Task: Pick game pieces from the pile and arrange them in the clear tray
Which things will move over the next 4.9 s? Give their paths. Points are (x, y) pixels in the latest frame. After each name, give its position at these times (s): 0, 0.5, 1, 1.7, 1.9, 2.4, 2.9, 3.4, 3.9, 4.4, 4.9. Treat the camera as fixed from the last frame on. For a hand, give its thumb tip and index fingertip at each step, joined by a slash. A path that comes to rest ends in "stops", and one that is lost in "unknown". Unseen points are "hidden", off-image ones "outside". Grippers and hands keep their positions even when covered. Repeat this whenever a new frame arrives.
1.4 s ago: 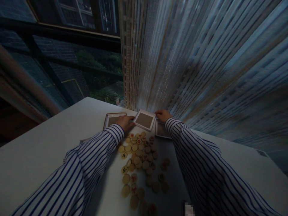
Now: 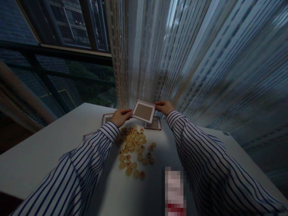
clear tray with brown base: (144, 112) (150, 116) (157, 121) (163, 127) (165, 131) (170, 138) (172, 145) (174, 149) (175, 151) (173, 152) (173, 153)
left hand: (134, 112)/(133, 111) (140, 120)/(138, 117) (146, 126)/(145, 123) (152, 133)/(149, 129) (154, 136)/(152, 132) (160, 145)/(158, 139) (160, 155)/(160, 147) (162, 162)/(163, 152) (164, 164)/(168, 156) (161, 162)/(165, 156) (164, 163)/(167, 157)
right hand: (155, 107)/(153, 105) (161, 110)/(161, 107) (170, 117)/(170, 114) (176, 140)/(174, 130) (179, 144)/(176, 133) (185, 155)/(182, 140) (189, 162)/(184, 149) (189, 164)/(185, 153) (190, 165)/(185, 155) (188, 166)/(183, 157) (189, 165)/(182, 157)

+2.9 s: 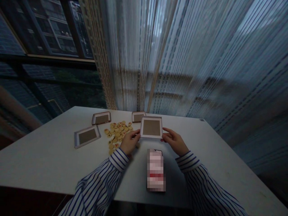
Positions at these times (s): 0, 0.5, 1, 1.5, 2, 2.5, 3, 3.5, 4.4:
clear tray with brown base: (151, 128) (154, 132) (156, 134) (155, 135) (156, 137) (156, 139) stops
left hand: (141, 135)/(142, 131) (143, 141)/(145, 135) (146, 143)/(149, 138) (145, 143)/(148, 139) (147, 144)/(150, 140) (147, 145)/(150, 140) (148, 145)/(151, 140) (148, 146)/(148, 137) (119, 148)/(118, 143)
right hand: (162, 136)/(161, 129) (164, 139)/(163, 134) (166, 141)/(164, 136) (165, 143)/(163, 138) (167, 143)/(163, 139) stops

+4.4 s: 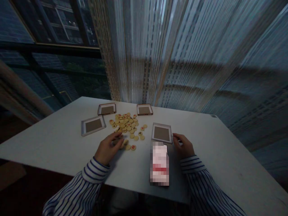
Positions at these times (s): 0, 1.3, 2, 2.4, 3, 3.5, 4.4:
left hand: (123, 139)/(122, 134) (122, 162)/(124, 150) (111, 139)/(114, 135) (110, 140)/(114, 136) (109, 140)/(113, 137) (108, 140)/(113, 136) (114, 138)/(119, 141)
right hand: (174, 138)/(171, 135) (131, 158)/(127, 151) (123, 143)/(125, 140) (120, 141)/(123, 139) (120, 141)/(124, 138) (119, 140)/(123, 137) (116, 140)/(118, 139)

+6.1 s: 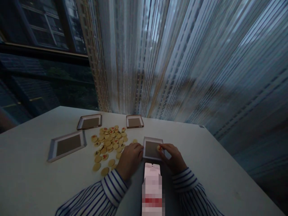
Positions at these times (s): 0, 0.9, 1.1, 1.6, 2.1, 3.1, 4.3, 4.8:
round wooden game piece with red character: (159, 148) (165, 148) (165, 148) (163, 152) (162, 154) (162, 156) (162, 159) (162, 159)
left hand: (142, 151)/(145, 150) (143, 159)/(145, 157) stops
right hand: (160, 150)/(158, 146) (166, 151)/(164, 147) (165, 152)/(163, 149) (164, 155)/(162, 150) (163, 156)/(162, 152) (162, 158)/(161, 154) (167, 157)/(161, 156) (167, 157)/(161, 157)

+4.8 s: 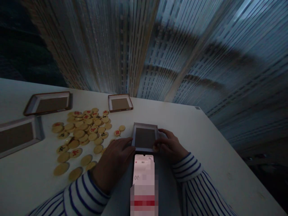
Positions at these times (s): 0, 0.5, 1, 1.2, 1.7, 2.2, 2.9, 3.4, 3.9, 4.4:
left hand: (133, 152)/(135, 149) (133, 151)/(135, 149) (133, 150)/(135, 149) (133, 150)/(135, 146) (131, 151)/(134, 147) (129, 148)/(131, 146) (81, 176)/(89, 164) (35, 198)/(48, 179) (51, 171)/(61, 161) (68, 158)/(73, 151)
right hand: (161, 145)/(155, 145) (159, 146)/(152, 144) (158, 146)/(153, 143) (159, 146)/(155, 137) (157, 151)/(155, 138) (170, 134)/(166, 132) (172, 137)/(169, 134) (150, 151)/(148, 146) (114, 163)/(112, 159) (97, 161)/(93, 157)

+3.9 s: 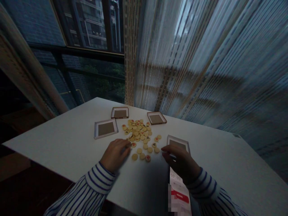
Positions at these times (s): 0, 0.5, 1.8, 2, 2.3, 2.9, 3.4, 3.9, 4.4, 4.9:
round wooden game piece with red character: (134, 145) (134, 144) (139, 144) (143, 146) (152, 150) (165, 151) (173, 155) (179, 155) (183, 152) (184, 150)
left hand: (129, 148)/(131, 145) (134, 145)/(135, 142) (139, 146)/(139, 140) (143, 148)/(144, 143) (153, 154)/(155, 148) (165, 156)/(165, 149) (173, 153)/(174, 151) (179, 153)/(181, 152) (177, 146)/(178, 145) (172, 146)/(174, 145)
right hand: (164, 153)/(161, 152) (150, 151)/(147, 148) (152, 151)/(149, 150) (153, 148)/(149, 148) (156, 149)/(154, 152) (171, 152)/(168, 151) (179, 159)/(174, 154) (183, 162)/(182, 154) (187, 158)/(184, 150) (187, 154)/(185, 149)

